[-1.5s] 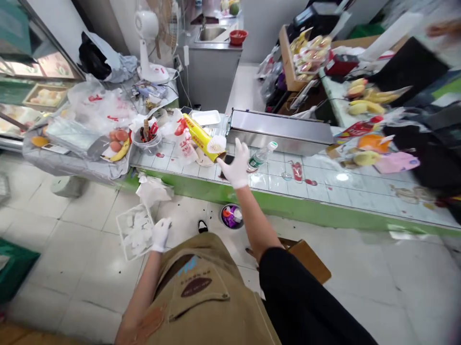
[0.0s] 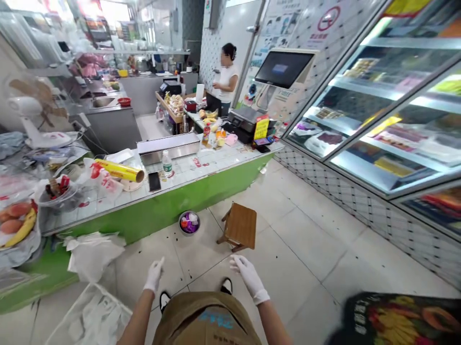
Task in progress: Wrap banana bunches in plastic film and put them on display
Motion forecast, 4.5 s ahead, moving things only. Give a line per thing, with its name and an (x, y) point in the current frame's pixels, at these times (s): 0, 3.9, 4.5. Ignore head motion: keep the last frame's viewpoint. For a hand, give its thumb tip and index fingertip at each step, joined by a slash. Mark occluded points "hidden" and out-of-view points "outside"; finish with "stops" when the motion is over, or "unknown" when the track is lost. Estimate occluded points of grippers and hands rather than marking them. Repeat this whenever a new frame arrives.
left hand: (168, 255)/(160, 269) (243, 88)/(244, 92) (230, 85)/(231, 88)
right hand: (234, 257)/(232, 259) (254, 79)/(256, 82) (231, 79)/(231, 82)

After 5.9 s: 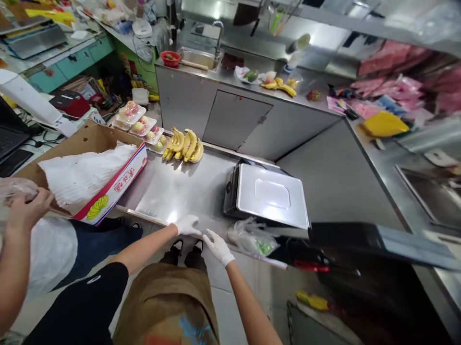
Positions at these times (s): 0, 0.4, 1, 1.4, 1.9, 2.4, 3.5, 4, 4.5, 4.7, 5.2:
left hand: (99, 204)/(93, 216) (150, 202)/(143, 201) (176, 215)/(175, 214) stops

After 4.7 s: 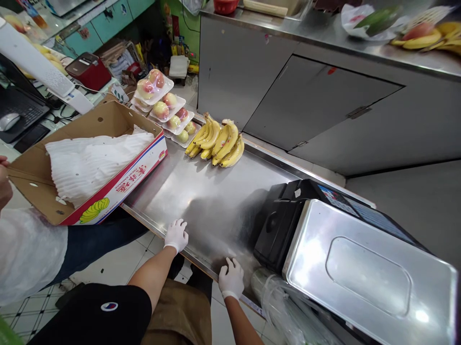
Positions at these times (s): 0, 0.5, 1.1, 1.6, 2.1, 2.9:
left hand: (184, 233)/(186, 224) (184, 233)/(187, 225) (183, 230)/(186, 227) (183, 223)/(184, 223) outside outside

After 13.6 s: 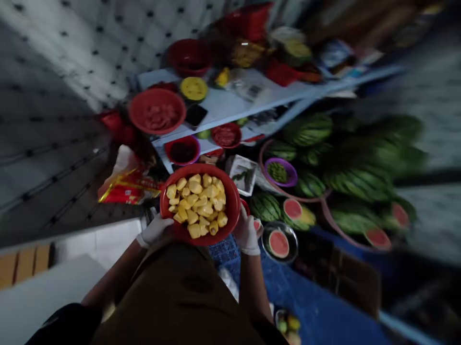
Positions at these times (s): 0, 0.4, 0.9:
red bowl of yellow jackfruit pieces: (200, 204) (126, 253) outside
left hand: (177, 220)/(180, 212) (142, 276)/(137, 261) outside
right hand: (243, 210)/(234, 200) (166, 208)/(160, 206) (62, 276)/(63, 269)

